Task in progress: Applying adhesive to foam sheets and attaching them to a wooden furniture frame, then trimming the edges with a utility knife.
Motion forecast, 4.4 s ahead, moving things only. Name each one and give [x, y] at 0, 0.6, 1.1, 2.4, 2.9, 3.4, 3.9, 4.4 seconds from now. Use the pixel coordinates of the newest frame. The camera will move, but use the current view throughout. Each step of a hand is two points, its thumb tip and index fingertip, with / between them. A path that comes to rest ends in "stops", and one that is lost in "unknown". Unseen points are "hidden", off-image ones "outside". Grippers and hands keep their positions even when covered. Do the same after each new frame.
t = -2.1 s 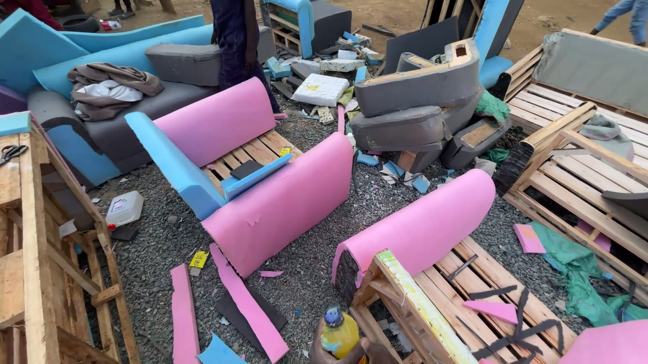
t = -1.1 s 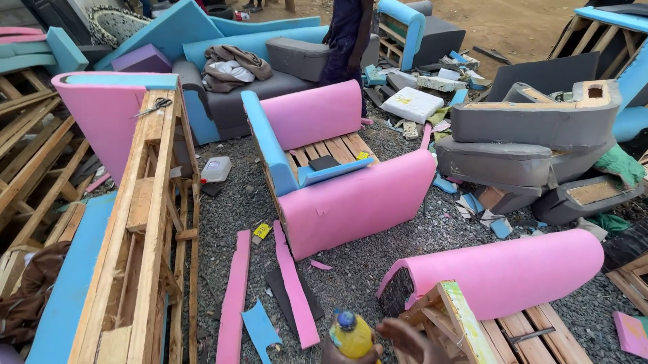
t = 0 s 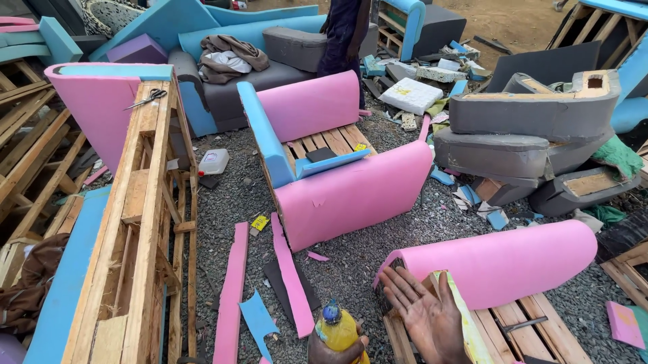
left hand: [361, 340]/[346, 316] [359, 343]/[341, 320] [358, 336]/[343, 317] [369, 350]/[356, 327] [367, 348]/[352, 324] [366, 342]/[348, 316] [366, 345]/[351, 325] [366, 335]/[345, 319]
right hand: [446, 270]/[400, 263] [431, 267]/[387, 259] [417, 263]/[373, 259] [395, 313]/[387, 303] [380, 343]/[377, 307] [376, 297]/[382, 258] [383, 315]/[384, 286] [396, 311]/[400, 316]

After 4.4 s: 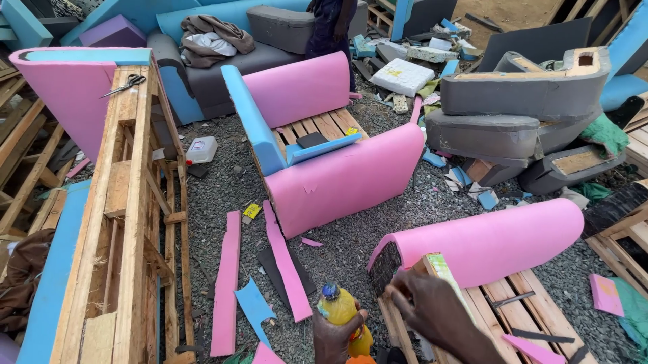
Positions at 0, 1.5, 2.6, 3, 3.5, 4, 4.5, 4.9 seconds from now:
yellow glue bottle with blue cap: [340, 310] [370, 293] [456, 261] [451, 250] [449, 244] [455, 277] [498, 258] [500, 254]
left hand: [363, 315]/[342, 299] [396, 315]/[374, 280] [464, 272]/[463, 235] [459, 254]/[459, 231] [440, 233]/[458, 213] [410, 224]/[419, 218] [458, 237]/[452, 233] [469, 243]/[460, 240]
right hand: [393, 292]/[396, 297] [381, 328]/[379, 296] [467, 257]/[454, 253] [473, 260]/[455, 252] [468, 259]/[457, 253] [479, 271]/[458, 259] [519, 245]/[491, 242] [519, 240]/[498, 239]

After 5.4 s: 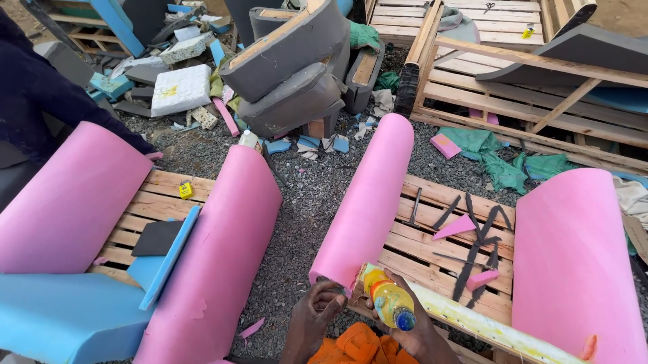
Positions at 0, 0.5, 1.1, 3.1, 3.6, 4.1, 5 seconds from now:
yellow glue bottle with blue cap: [388, 297] [384, 301] [391, 320] outside outside outside [507, 260]
left hand: [344, 298]/[337, 289] [341, 305]/[334, 298] [330, 298]/[329, 291] unknown
right hand: [392, 274]/[375, 276] [392, 277]/[377, 281] [408, 300]/[398, 297] outside outside outside [500, 254]/[521, 264]

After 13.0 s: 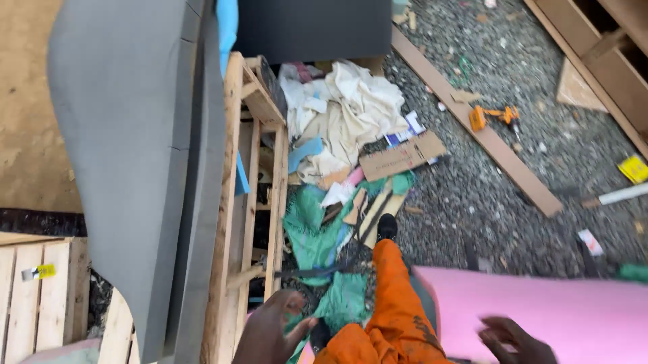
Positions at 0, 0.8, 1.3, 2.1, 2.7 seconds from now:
stack of grey foam sheets: [140, 152] [140, 152] [140, 152] [77, 158] [47, 139]
blue foam sheet with notched edge: [227, 32] [227, 32] [227, 32] [199, 48] [181, 76]
left hand: [307, 317]/[294, 300] [289, 166]/[291, 167] [237, 151]/[244, 154] [97, 116]/[111, 122] [9, 97]/[27, 116]

